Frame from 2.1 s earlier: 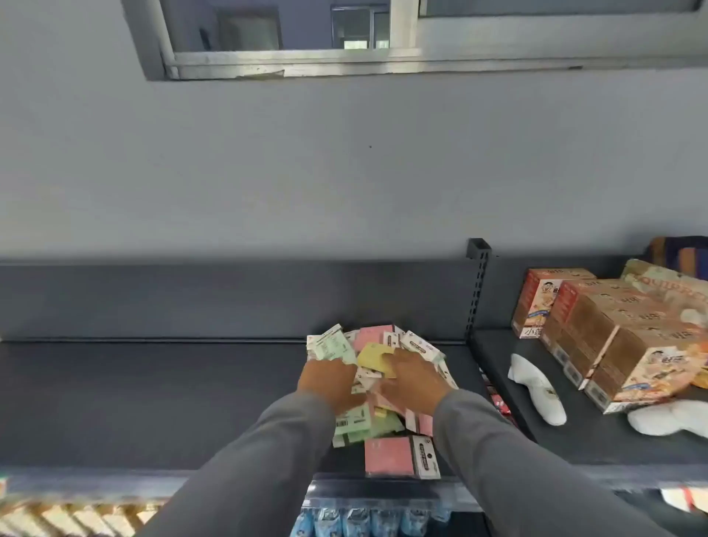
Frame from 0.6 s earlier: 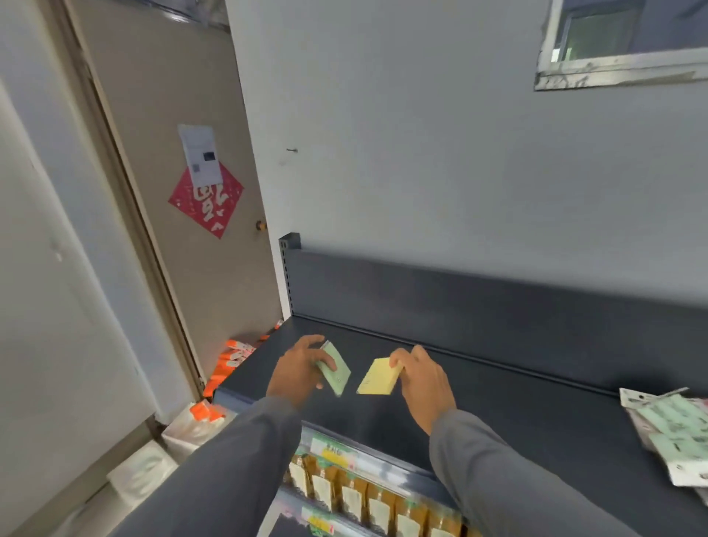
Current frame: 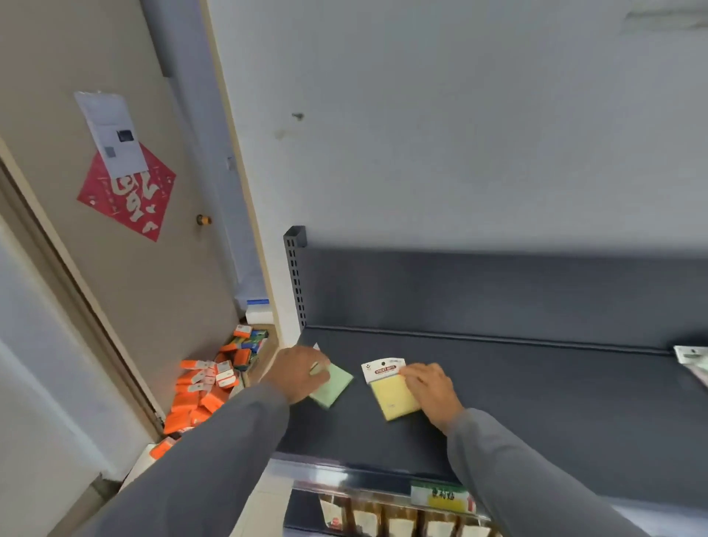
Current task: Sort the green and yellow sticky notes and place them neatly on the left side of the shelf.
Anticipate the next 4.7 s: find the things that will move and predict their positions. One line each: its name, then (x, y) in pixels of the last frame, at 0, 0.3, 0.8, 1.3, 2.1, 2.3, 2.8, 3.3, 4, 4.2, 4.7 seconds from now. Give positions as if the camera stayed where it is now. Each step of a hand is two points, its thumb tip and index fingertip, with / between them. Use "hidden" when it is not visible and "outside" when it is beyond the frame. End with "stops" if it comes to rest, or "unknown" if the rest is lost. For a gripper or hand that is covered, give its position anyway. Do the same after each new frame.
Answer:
green sticky note pack: (332, 384) (325, 382) (324, 383) (314, 383) stops
yellow sticky note pack: (393, 391) (368, 382) stops
wide green sticky note pack: hidden hidden hidden outside outside outside outside (495, 376) (338, 351) (324, 345) (332, 335)
narrow yellow sticky note pack: hidden hidden hidden hidden outside outside outside (569, 361) (429, 322) (395, 331) (377, 371)
left hand: (321, 373)/(327, 369) (303, 374)/(329, 371) (314, 391)/(331, 382) (528, 362)/(513, 329) outside outside (692, 377)/outside (453, 399)/(484, 354) (315, 342)/(339, 317) (305, 336)/(329, 313) (334, 342)/(337, 336)
right hand: (407, 376)/(399, 376) (356, 386)/(379, 367) (350, 381)/(383, 363) (600, 388)/(620, 350) outside outside outside (571, 389)/(558, 334) (410, 347)/(433, 297) (375, 353)/(400, 307) (354, 396)/(390, 351)

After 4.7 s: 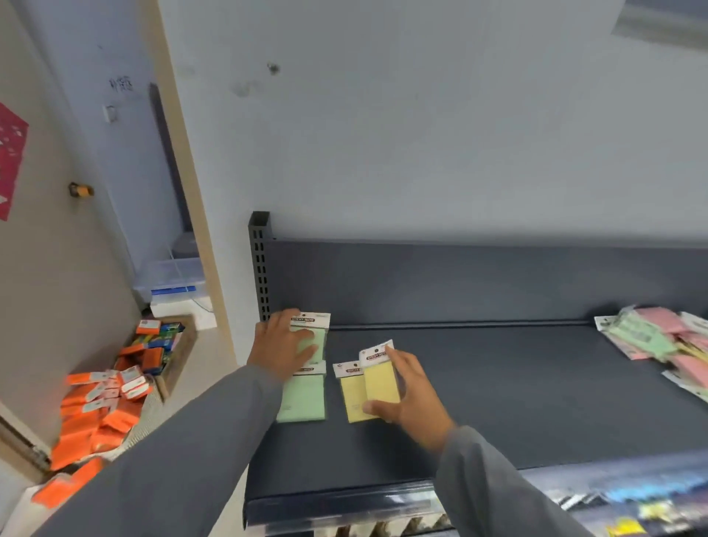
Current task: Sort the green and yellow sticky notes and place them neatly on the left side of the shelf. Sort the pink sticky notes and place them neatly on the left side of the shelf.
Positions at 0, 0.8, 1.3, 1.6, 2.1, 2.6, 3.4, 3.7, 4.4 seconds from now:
wide green sticky note pack: (310, 339) (298, 350) stops
narrow yellow sticky note pack: (381, 379) (375, 448) hidden hidden hidden hidden (373, 443) stops
wide pink sticky note pack: hidden hidden hidden hidden hidden outside (653, 361) (552, 351) (421, 337)
wide pink sticky note pack: hidden hidden outside outside outside outside outside (592, 355) (471, 325)
left hand: (313, 346)/(312, 338) (312, 395)/(305, 369) (469, 361)/(445, 330) (656, 370)/(618, 336) (695, 343)/(679, 322) outside (654, 368)/(664, 363) (555, 373)/(565, 360) (407, 356)/(426, 343)
right hand: (362, 412)/(386, 353) (362, 475)/(379, 411) (548, 390)/(562, 353) outside outside outside outside (625, 378)/(615, 340) (501, 329)/(489, 302)

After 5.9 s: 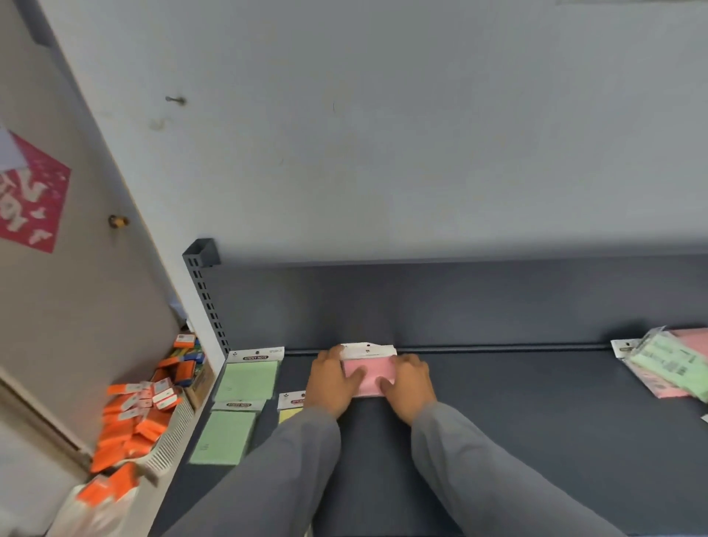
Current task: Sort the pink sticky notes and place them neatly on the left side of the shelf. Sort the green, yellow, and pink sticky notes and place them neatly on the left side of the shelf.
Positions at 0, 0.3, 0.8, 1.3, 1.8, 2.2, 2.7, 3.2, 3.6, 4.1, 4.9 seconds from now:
green sticky note pack: (670, 361) (670, 361) (670, 361) (692, 363) (647, 336) (481, 354) (296, 417) (204, 392) (231, 427) (222, 421) (222, 421)
wide yellow sticky note pack: hidden hidden hidden outside outside (544, 354) (393, 354) (333, 363) (333, 365) (307, 355) (299, 335)
left hand: (362, 370)/(344, 351) (358, 366)/(352, 353) (598, 370)/(586, 346) outside/(683, 354) (643, 355)/(643, 336) (481, 359)/(479, 334) (288, 401)/(287, 387) (203, 376)/(183, 346) (231, 416)/(235, 409) (277, 371)/(274, 344) (293, 338)/(292, 310)
right hand: (382, 377)/(393, 362) (392, 376)/(404, 353) (680, 394)/(695, 353) outside outside (570, 379)/(576, 372) (407, 385)/(410, 371) (329, 391)/(332, 382) (325, 410)/(319, 380) (286, 414)/(279, 378) (300, 339)/(299, 317)

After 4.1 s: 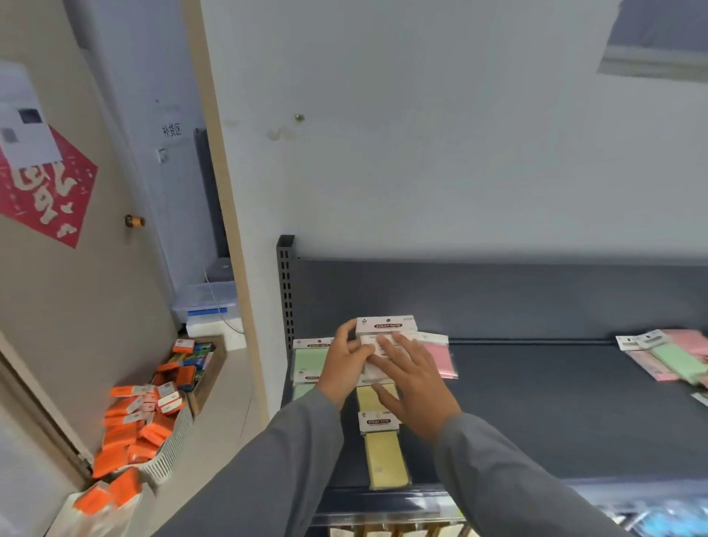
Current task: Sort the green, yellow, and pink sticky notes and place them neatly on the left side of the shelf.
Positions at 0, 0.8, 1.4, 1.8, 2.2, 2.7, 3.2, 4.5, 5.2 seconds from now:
wide yellow sticky note pack: (384, 338) (369, 321) (373, 358) stops
narrow green sticky note pack: (676, 357) (676, 357) (676, 357) (676, 357) (676, 357) (681, 361) (687, 367) (409, 379) (378, 380)
pink sticky note pack: outside outside outside outside outside outside outside (464, 356) (447, 406)
left hand: (371, 347)/(366, 324) (374, 322)/(368, 299) (373, 359)/(366, 350) (487, 327)/(484, 325) outside/(702, 367) outside/(677, 344) (688, 360)/(699, 353) (410, 362)/(399, 345) (373, 377)/(368, 346)
right hand: (379, 383)/(370, 354) (380, 323)/(378, 304) (381, 364)/(388, 355) (515, 358)/(519, 349) outside outside outside (464, 365)/(461, 349) (445, 377)/(442, 375)

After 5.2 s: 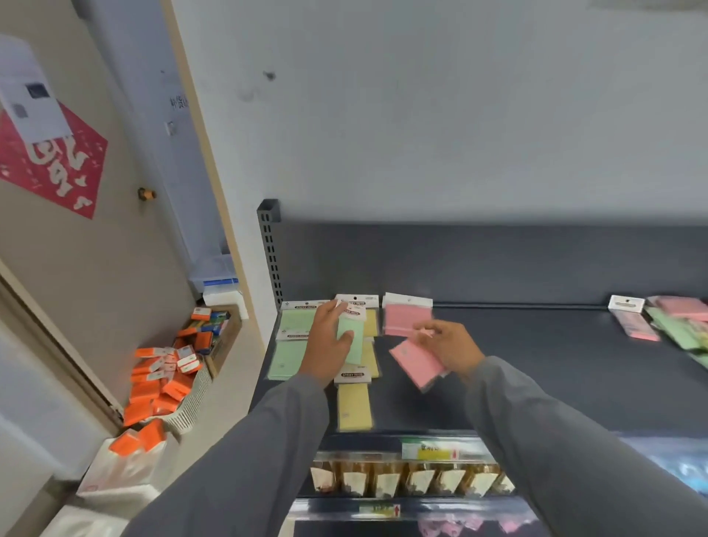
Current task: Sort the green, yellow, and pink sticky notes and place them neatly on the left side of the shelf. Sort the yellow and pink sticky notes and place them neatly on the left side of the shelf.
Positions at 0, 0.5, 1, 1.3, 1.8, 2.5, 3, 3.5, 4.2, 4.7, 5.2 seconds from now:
narrow green sticky note pack: (352, 335) (362, 341) (363, 348) (313, 364) (286, 402) (289, 396) stops
pink sticky note pack: (418, 361) (415, 361) (420, 356) (408, 361) (395, 354) (402, 356) stops
yellow sticky note pack: hidden hidden hidden hidden hidden hidden hidden hidden hidden outside (539, 346)
narrow pink sticky note pack: outside outside outside outside outside outside outside outside outside outside (573, 355)
left hand: (347, 333)/(344, 305) (360, 336)/(354, 307) (363, 342)/(355, 313) (312, 360)/(303, 330) (290, 392)/(283, 366) (322, 361)/(318, 339) (639, 357)/(617, 327) outside outside outside (529, 387)/(536, 348)
right hand: (416, 334)/(415, 333) (418, 348)/(407, 336) (423, 345)/(406, 321) (418, 342)/(391, 333) (406, 338)/(396, 312) (419, 347)/(433, 323) outside outside outside outside (556, 374)/(544, 337)

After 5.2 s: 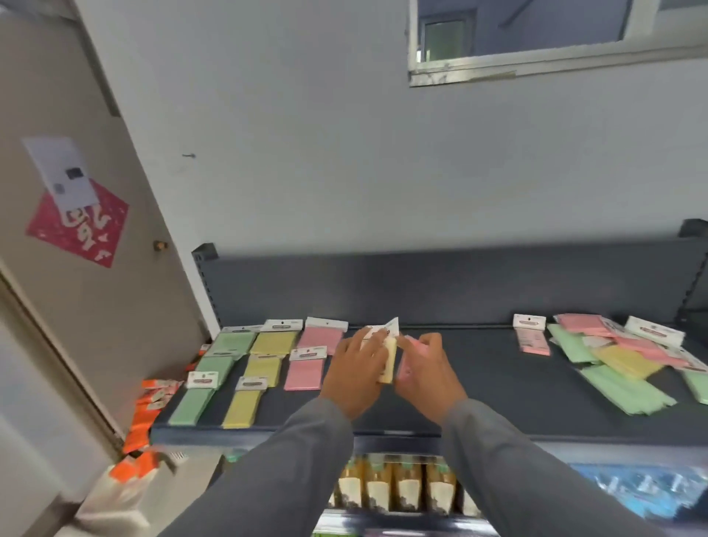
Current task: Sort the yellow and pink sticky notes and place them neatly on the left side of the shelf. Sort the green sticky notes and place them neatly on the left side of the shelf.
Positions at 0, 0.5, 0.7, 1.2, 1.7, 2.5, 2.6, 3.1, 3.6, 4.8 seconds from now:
yellow sticky note pack: (387, 353) (279, 353) (272, 358) (264, 369) (255, 367) stops
narrow pink sticky note pack: (410, 360) (300, 356) (293, 354) (307, 363) (294, 399) stops
wide green sticky note pack: (612, 383) (612, 383) (612, 383) (612, 383) (612, 383) (612, 383) (612, 383) (612, 383) (617, 358) (416, 331)
wide green sticky note pack: (639, 395) (639, 395) (639, 395) (639, 395) (639, 395) (639, 395) (639, 395) (639, 395) (639, 374) (464, 344)
left hand: (372, 389)/(382, 355) (275, 356)/(268, 362) (256, 350)/(252, 364) (241, 367)/(259, 349) (284, 405)/(286, 377) (356, 375)/(356, 345) (406, 380)/(406, 348) (593, 381)/(592, 356) (612, 356)/(612, 345) (411, 323)/(403, 321)
right hand: (400, 378)/(390, 346) (292, 376)/(288, 333) (291, 370)/(292, 334) (292, 375)/(299, 349) (293, 407)/(293, 373) (382, 381)/(391, 353) (436, 384)/(445, 357) (609, 401)/(638, 384) (644, 368)/(641, 352) (473, 336)/(474, 337)

